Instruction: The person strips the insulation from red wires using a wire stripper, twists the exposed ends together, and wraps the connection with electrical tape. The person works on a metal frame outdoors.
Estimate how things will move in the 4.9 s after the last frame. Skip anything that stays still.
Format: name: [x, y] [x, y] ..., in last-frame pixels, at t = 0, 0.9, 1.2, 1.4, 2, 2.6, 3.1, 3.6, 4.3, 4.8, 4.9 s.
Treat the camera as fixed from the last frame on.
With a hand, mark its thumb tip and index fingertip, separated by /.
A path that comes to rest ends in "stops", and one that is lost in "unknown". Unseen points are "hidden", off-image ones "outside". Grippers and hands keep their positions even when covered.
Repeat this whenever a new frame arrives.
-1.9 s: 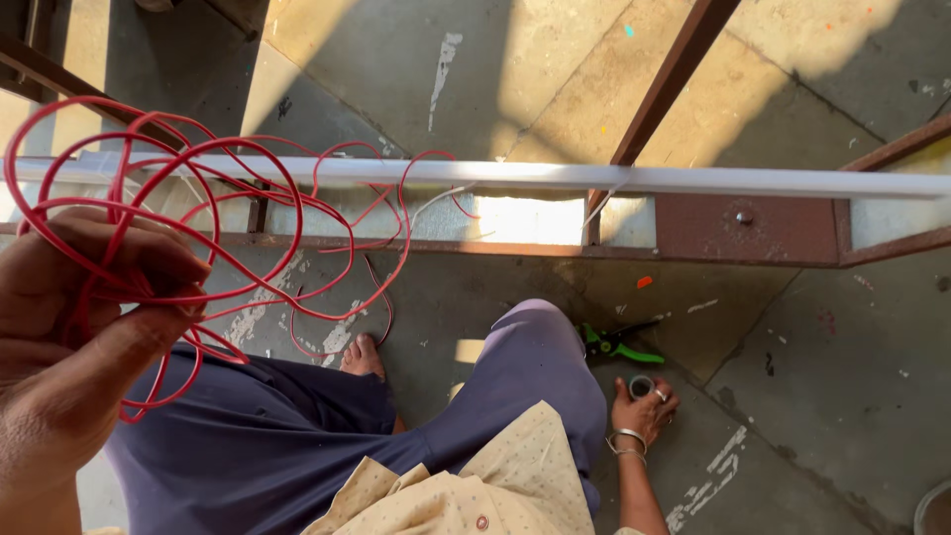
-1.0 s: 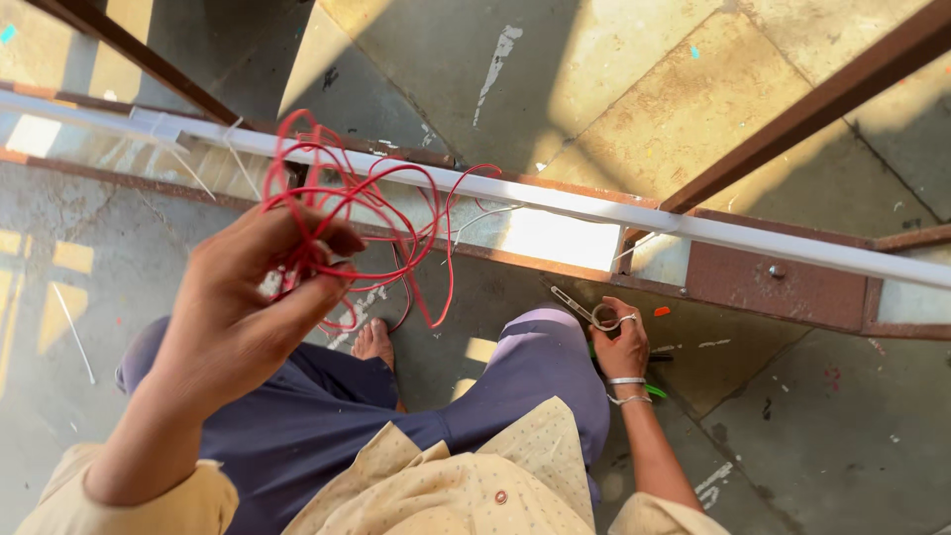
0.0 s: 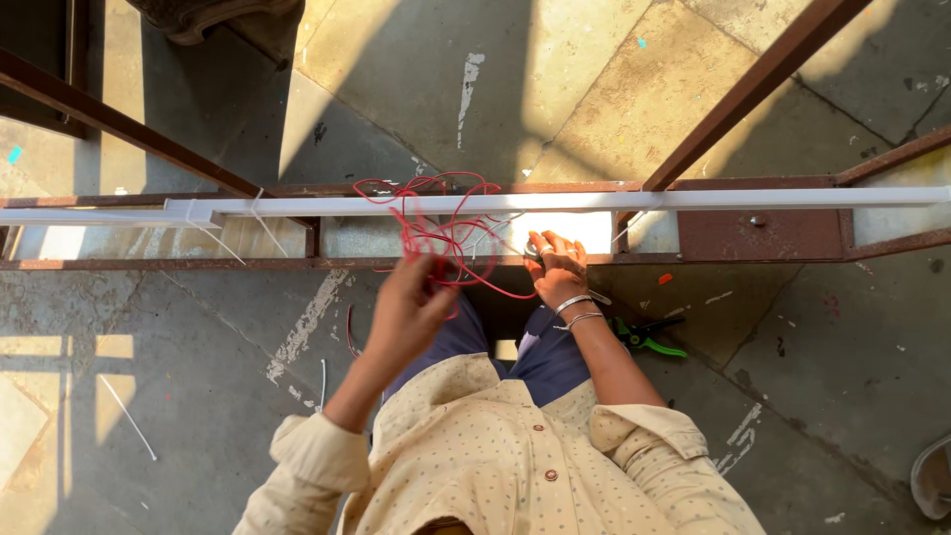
long red wire: [443, 238] [394, 273] [412, 282] [411, 274] [419, 256] [424, 248] [435, 249] [429, 240] [426, 226] [433, 243] [426, 260]
green and black wire stripper: [646, 337] [646, 337] [646, 337] [642, 322] [701, 314] [570, 273] [539, 278] [526, 238] [531, 228] stops
green electrical tape roll: [535, 250] [625, 286] [665, 287] [669, 278] stops
left hand: [458, 282]/[456, 263] [376, 348]/[374, 333] [416, 381]/[417, 367] [409, 369]/[409, 356] [419, 331]/[414, 315] [416, 313]/[422, 307] [430, 287]/[423, 279] [492, 219]/[466, 210] [482, 204]/[477, 202] [403, 152]/[415, 161] [278, 132]/[295, 134]
right hand: [502, 243]/[510, 198] [598, 269]/[618, 272] [631, 286]/[650, 261] [619, 308]/[626, 284] [670, 301]/[664, 274] [579, 315]/[553, 255] [540, 298]/[544, 240] [506, 238]/[514, 192] [493, 232]/[488, 226] [467, 257]/[456, 254] [495, 263]/[486, 255]

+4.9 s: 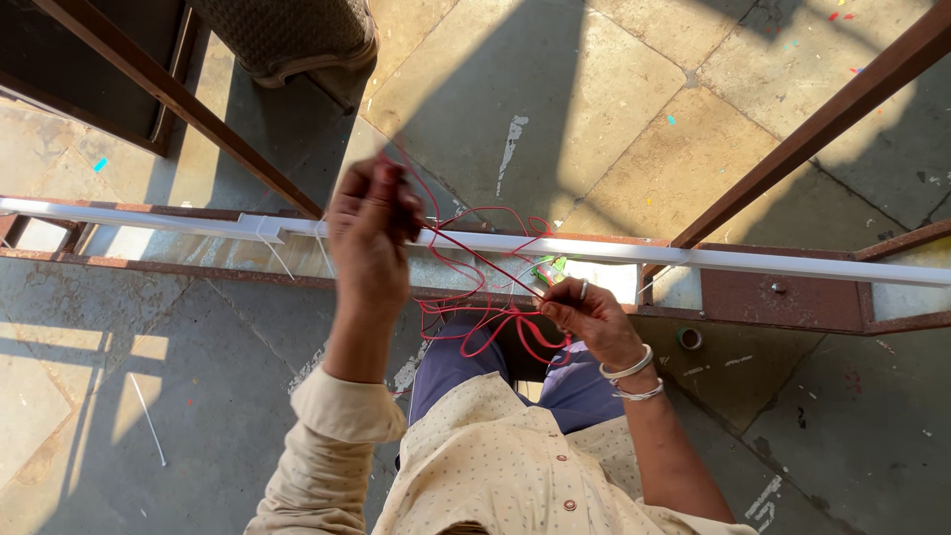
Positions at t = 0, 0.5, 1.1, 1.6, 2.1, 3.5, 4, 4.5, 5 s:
long red wire: [478, 290] [459, 296] [482, 325] [507, 340] [483, 339] [501, 331] [447, 334] [420, 333] [429, 340]
left hand: [378, 171]/[390, 173] [230, 261]/[223, 261] [31, 291]/[67, 297] [527, 383]/[526, 374] [502, 359]/[505, 302] [488, 343]/[484, 337] [493, 360]/[493, 347] [256, 335]/[293, 330] [456, 362]/[468, 352]
right hand: [536, 301]/[528, 293] [567, 322]/[557, 312] [603, 334]/[588, 334] [580, 392]/[577, 398] [572, 380]/[568, 382] [595, 351]/[583, 345] [532, 344]/[526, 341] [513, 358]/[512, 350] [475, 420]/[479, 414]

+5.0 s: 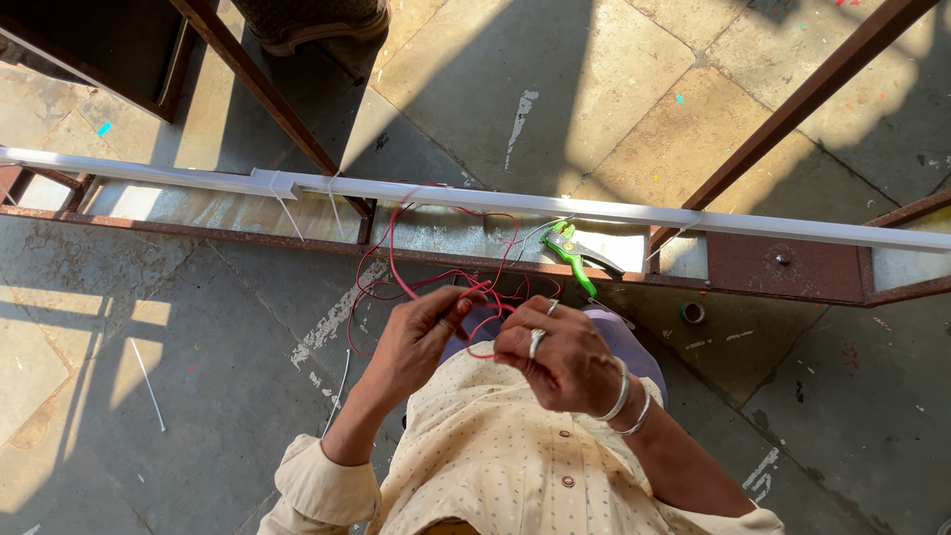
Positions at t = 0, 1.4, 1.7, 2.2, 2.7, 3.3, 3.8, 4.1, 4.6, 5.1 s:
long red wire: [446, 282] [399, 285] [426, 287] [427, 293] [430, 292] [402, 283] [402, 342] [423, 363] [397, 279] [344, 301]
left hand: [471, 308]/[482, 301] [3, 302]/[25, 299] [493, 328]/[505, 308] [553, 312]/[548, 333] [569, 329]/[562, 321] [148, 288]/[154, 289] [77, 495]/[77, 485] [94, 421]/[89, 409] [409, 301]/[422, 266] [536, 294]/[551, 294]
right hand: [491, 357]/[497, 349] [690, 262]/[680, 249] [527, 342]/[530, 331] [581, 315]/[579, 286] [592, 322]/[579, 317] unknown

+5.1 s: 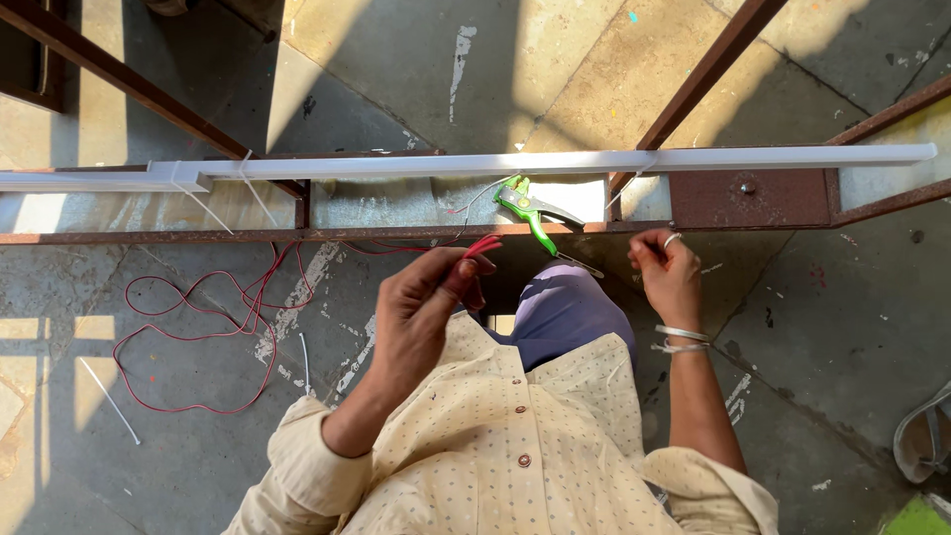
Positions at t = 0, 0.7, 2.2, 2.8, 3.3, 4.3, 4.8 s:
long red wire: [253, 305] [305, 246] [387, 269] [319, 277] [283, 293] [53, 404] [152, 326]
green and black wire stripper: [530, 211] [530, 211] [530, 211] [530, 211] [514, 192] [238, 260] [207, 211]
green electrical tape roll: [654, 250] [654, 250] hidden [618, 272] [517, 288] [237, 332] [226, 257]
silver utility knife: [582, 266] [582, 266] [651, 260] [646, 256] [530, 190] [174, 253] [145, 211]
left hand: [472, 266]/[491, 262] [67, 223]/[120, 180] [689, 349]/[685, 337] [447, 271]/[455, 274] [413, 282]/[411, 283] [98, 333]/[128, 326] unknown
right hand: [628, 229]/[626, 232] [577, 277]/[563, 244] [627, 246]/[647, 236] [617, 257]/[613, 252] [475, 210]/[522, 181] [207, 316]/[185, 269] [196, 264]/[175, 226]

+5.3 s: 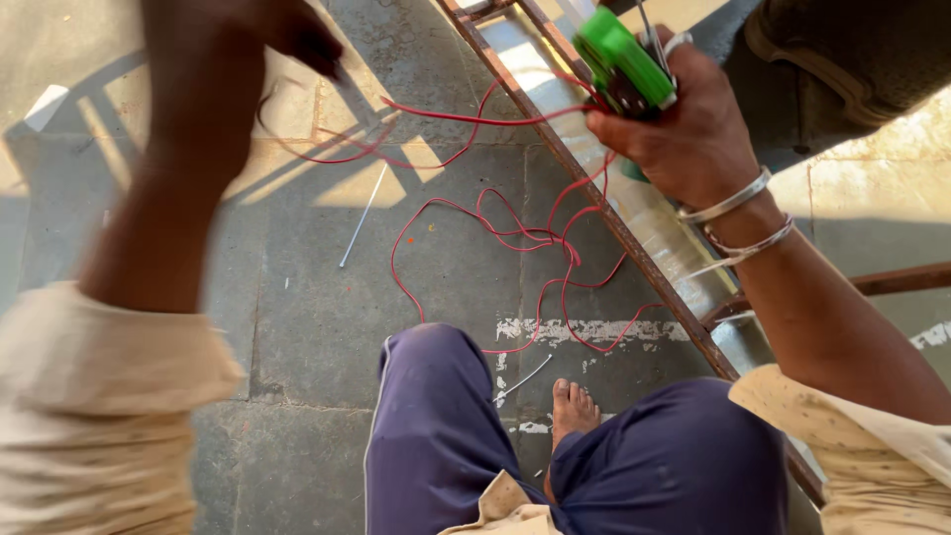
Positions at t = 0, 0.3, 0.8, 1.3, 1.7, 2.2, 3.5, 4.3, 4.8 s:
long red wire: [535, 230] [531, 173] [529, 120] [525, 118] [528, 141] [561, 190] [534, 117] [491, 116] outside
green and black wire stripper: [624, 71] outside outside [535, 229] [547, 292] [645, 400] [459, 177] [485, 201] [485, 201]
green electrical tape roll: [635, 168] [641, 72] [691, 5] [651, 154] [624, 253] [596, 358] hidden hidden [403, 108]
silver utility knife: [654, 42] [608, 108] [561, 177] [531, 220] [559, 294] hidden hidden hidden hidden
right hand: [595, 130]/[617, 92] [575, 34]/outside outside [547, 205]/[537, 175] [553, 268]/[563, 225] [609, 350]/[629, 333] [462, 134]/[472, 105] [403, 61]/[414, 50] outside

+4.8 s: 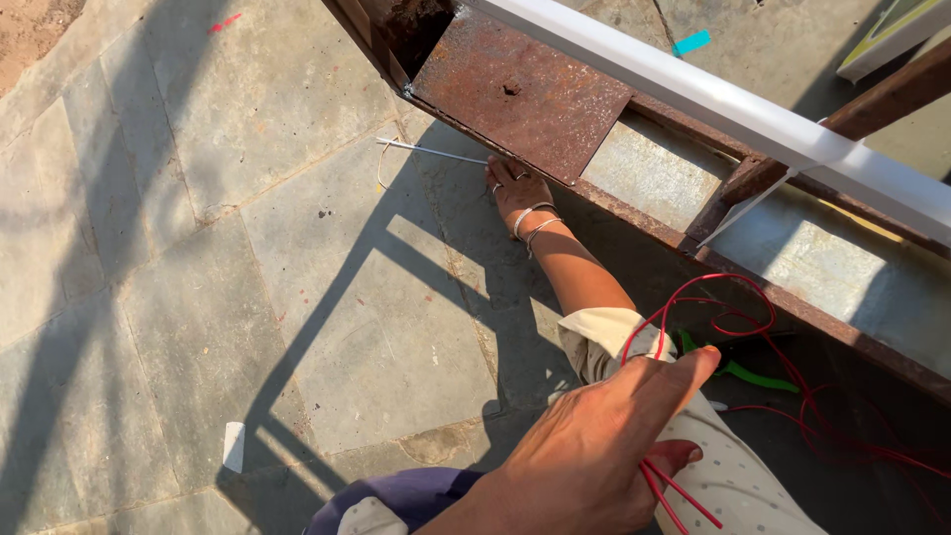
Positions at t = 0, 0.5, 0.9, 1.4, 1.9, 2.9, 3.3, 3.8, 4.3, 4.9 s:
long red wire: [773, 379] outside outside outside outside outside outside outside outside outside
green and black wire stripper: [728, 366] [728, 366] [728, 366] [702, 360] [806, 430] outside outside outside outside outside
white cable tie: [435, 152] [580, 346] outside outside hidden hidden hidden hidden hidden hidden
short white tube light cable: hidden outside outside outside outside [920, 299] [930, 297] outside outside outside
left hand: [697, 460]/[718, 342] outside outside [929, 375]/outside outside [918, 354]/[875, 301] [927, 359]/[897, 323] outside outside outside
right hand: [500, 205]/[468, 150] [615, 340]/[619, 314] outside [733, 366]/[717, 324] [891, 516]/[811, 414] outside [939, 413]/outside outside outside outside

